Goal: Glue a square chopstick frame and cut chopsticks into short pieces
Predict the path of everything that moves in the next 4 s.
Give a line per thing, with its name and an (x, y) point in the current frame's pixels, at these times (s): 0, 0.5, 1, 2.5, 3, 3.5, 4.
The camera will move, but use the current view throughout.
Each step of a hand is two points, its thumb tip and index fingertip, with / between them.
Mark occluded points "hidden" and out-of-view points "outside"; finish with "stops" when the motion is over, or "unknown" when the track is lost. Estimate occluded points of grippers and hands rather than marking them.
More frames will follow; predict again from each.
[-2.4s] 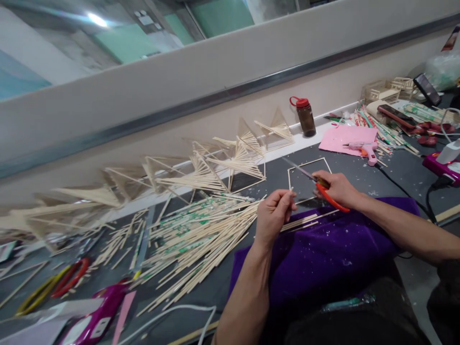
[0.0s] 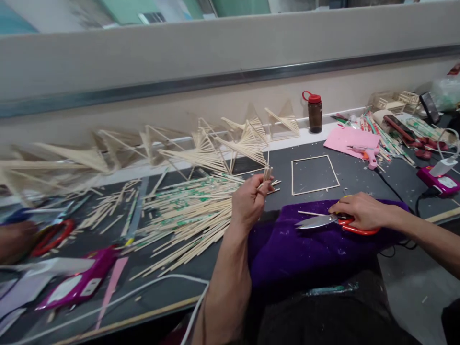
red and yellow scissors: (338, 220) (349, 194) (348, 194) (349, 170) (351, 170) (349, 167) (358, 174)
small bundle of chopsticks: (264, 182) (247, 235) (252, 242) (257, 182) (250, 188) (252, 179) (269, 182)
left hand: (268, 181)/(271, 181) (275, 217)/(271, 212) (277, 227)/(276, 220) (264, 168)/(269, 170) (253, 167)/(262, 175) (267, 170)/(274, 180) (288, 189)/(282, 192)
right hand: (343, 220)/(333, 214) (353, 200)/(348, 187) (350, 201)/(347, 188) (349, 174)/(353, 168) (350, 173)/(356, 168) (346, 171)/(347, 161) (267, 192)/(260, 185)

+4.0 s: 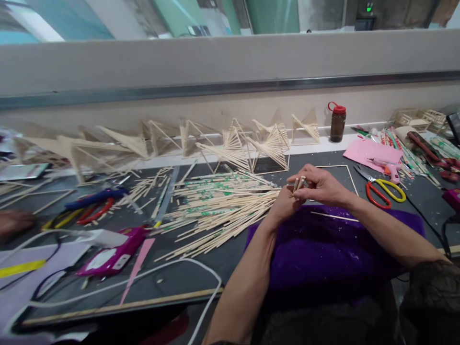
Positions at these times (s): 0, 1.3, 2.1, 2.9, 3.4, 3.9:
small bundle of chopsticks: (298, 185) (285, 172) (312, 185) (331, 192) (313, 231) (316, 237)
left hand: (311, 194)/(305, 196) (295, 178)/(295, 177) unknown
right hand: (295, 194)/(288, 186) (306, 165)/(303, 162) (319, 193)/(315, 187) (345, 190)/(333, 188) (319, 200)/(315, 195) (283, 203)/(284, 205)

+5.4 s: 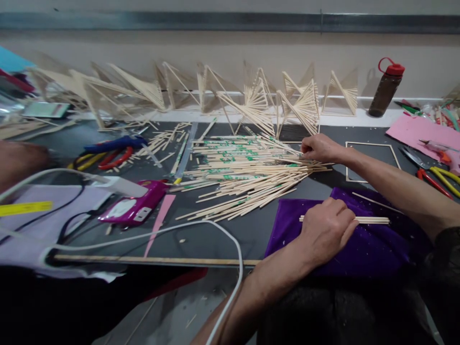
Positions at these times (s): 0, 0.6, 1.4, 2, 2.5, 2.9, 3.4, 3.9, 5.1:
single wooden chopstick: (289, 149) (289, 150) (337, 158) (335, 159) (332, 168) (339, 160) (345, 167) (348, 161) (355, 137)
single wooden chopstick: (289, 151) (289, 152) (336, 151) (336, 154) (330, 163) (338, 155) (323, 157) (324, 155) (344, 156)
left hand: (357, 222)/(350, 223) (355, 218)/(349, 219) (351, 148)/(346, 146) (342, 154)/(340, 153) (341, 156)/(335, 165) (349, 162)/(343, 168) (334, 146)/(328, 151) (335, 151)/(332, 156) (342, 167)/(345, 173)
right hand: (306, 156)/(302, 155) (301, 155)/(300, 157) (334, 174)/(333, 178) (343, 165)/(340, 162) (344, 167)/(338, 167) (346, 156)/(339, 153) (360, 144)/(355, 146) (361, 142)/(353, 140) (358, 123)/(355, 128)

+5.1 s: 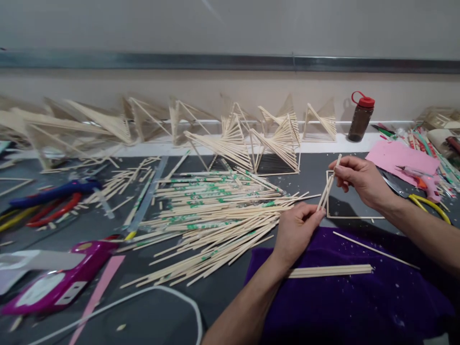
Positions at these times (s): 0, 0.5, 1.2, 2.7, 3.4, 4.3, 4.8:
single wooden chopstick: (331, 182) (331, 178) (279, 163) (253, 160) (254, 155) (301, 184) (290, 216)
single wooden chopstick: (323, 196) (325, 193) (337, 222) (341, 243) (343, 244) (266, 191) (281, 184)
left hand: (322, 211)/(325, 214) (322, 212)/(327, 213) (338, 231)/(342, 229) (341, 249)/(344, 243) (342, 250)/(343, 245) (269, 188)/(284, 191) (283, 193)/(290, 188)
right hand: (332, 169)/(331, 171) (331, 176)/(331, 175) (280, 162)/(279, 166) (256, 160)/(256, 166) (255, 156)/(256, 165) (298, 178)/(305, 185) (292, 199)/(289, 200)

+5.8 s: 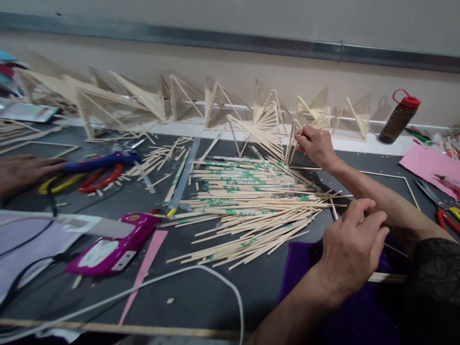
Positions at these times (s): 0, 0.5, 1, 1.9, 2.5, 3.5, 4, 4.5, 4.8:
single wooden chopstick: (295, 148) (292, 145) (290, 144) (291, 150) (311, 146) (291, 147) (290, 148) (290, 147) (290, 144)
left hand: (386, 231)/(384, 217) (389, 234)/(386, 226) (390, 236)/(389, 230) (386, 226)/(383, 221) (310, 167)/(313, 159) (280, 147)/(282, 144) (279, 147)/(282, 144) (286, 131)/(286, 125) (291, 122)/(292, 118)
right hand: (296, 136)/(295, 143) (291, 134)/(292, 145) (291, 141)/(292, 151) (294, 148)/(297, 157) (310, 150)/(310, 158) (292, 146)/(292, 150) (290, 147)/(290, 151) (290, 149)/(290, 156) (290, 149)/(289, 155)

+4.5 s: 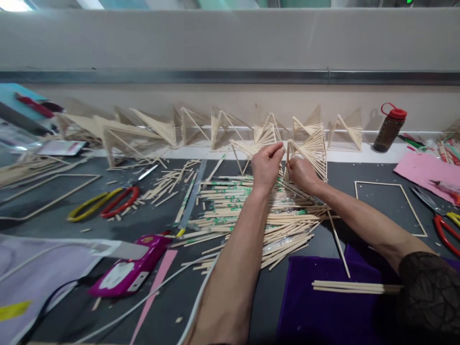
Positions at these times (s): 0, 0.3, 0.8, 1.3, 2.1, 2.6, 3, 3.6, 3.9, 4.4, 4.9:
single wooden chopstick: (288, 163) (287, 161) (287, 162) (287, 161) (287, 160) (286, 158) (287, 159) (289, 158) (338, 151) (459, 217) (374, 207)
left hand: (282, 150)/(282, 144) (286, 142)/(288, 138) (290, 143)/(290, 142) (289, 144)/(289, 142) (286, 143)/(285, 143) (285, 145)/(284, 143) (286, 144)/(287, 144) (290, 140)/(290, 137) (342, 150)/(337, 145) outside/(445, 211) (378, 212)/(372, 207)
right hand: (288, 165)/(288, 171) (288, 165)/(288, 170) (289, 167)/(288, 171) (289, 166)/(287, 170) (293, 163)/(295, 168) (293, 139)/(290, 138) (288, 141)/(288, 143) (290, 134)/(292, 138) (342, 142)/(338, 145) outside/(450, 216) (458, 209)/(444, 211)

